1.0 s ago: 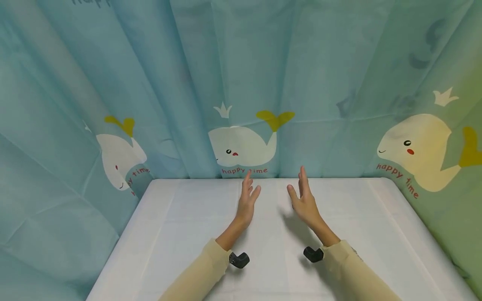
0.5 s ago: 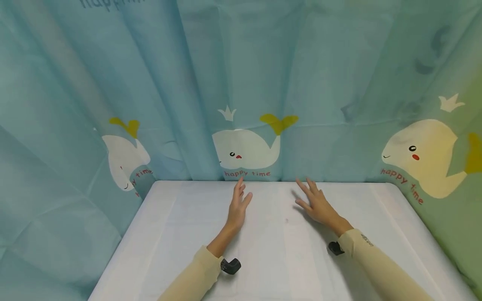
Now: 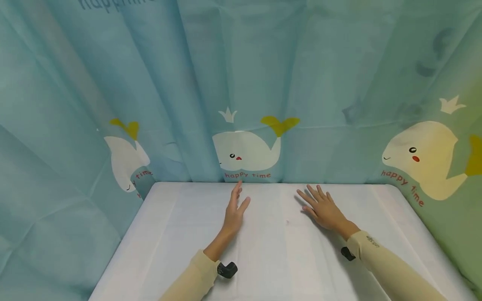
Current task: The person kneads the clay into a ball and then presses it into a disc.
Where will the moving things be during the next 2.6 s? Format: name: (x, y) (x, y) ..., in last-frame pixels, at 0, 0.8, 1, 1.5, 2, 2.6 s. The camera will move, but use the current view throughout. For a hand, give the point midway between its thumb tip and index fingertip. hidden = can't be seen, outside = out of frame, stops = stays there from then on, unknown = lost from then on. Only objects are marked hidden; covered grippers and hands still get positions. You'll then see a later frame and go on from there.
left hand: (244, 189) (235, 189) (236, 190) (235, 190) (229, 188) (224, 192)

